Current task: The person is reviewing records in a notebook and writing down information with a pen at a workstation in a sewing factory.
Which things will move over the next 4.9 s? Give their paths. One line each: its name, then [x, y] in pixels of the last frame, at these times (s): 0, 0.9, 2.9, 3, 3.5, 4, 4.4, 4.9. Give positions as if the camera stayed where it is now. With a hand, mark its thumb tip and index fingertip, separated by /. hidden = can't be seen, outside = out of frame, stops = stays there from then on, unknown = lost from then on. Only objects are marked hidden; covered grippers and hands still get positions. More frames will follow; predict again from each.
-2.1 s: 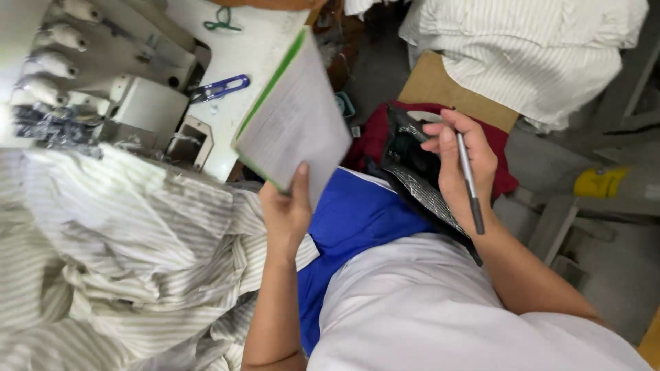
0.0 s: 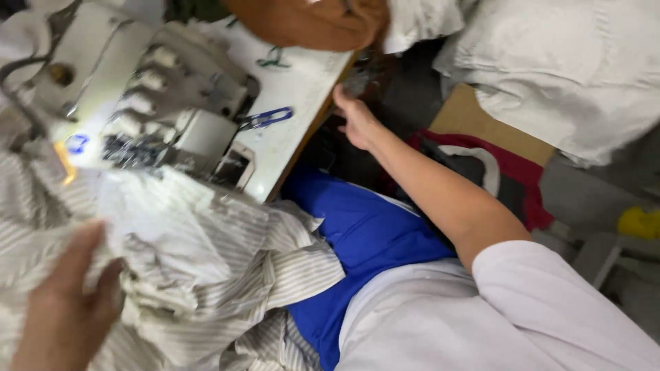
white and beige striped shirt: [196, 258] [230, 228] hidden hidden hidden hidden hidden hidden
left hand: [111, 267]/[95, 233] [320, 259]/[309, 232] unknown
right hand: [336, 85]/[331, 87] [360, 55]/[367, 60] [546, 134]/[551, 146] [546, 131]/[551, 147] [564, 133]/[549, 153] stops

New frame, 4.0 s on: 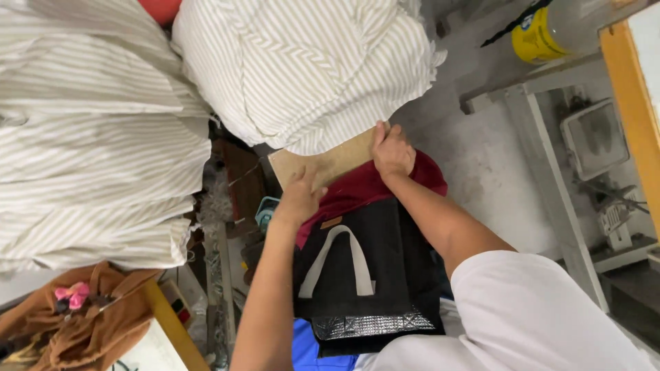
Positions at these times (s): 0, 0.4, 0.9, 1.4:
left hand: [322, 190]/[314, 167] [331, 191]/[314, 163] [333, 198]/[313, 166] [335, 201]/[314, 168]

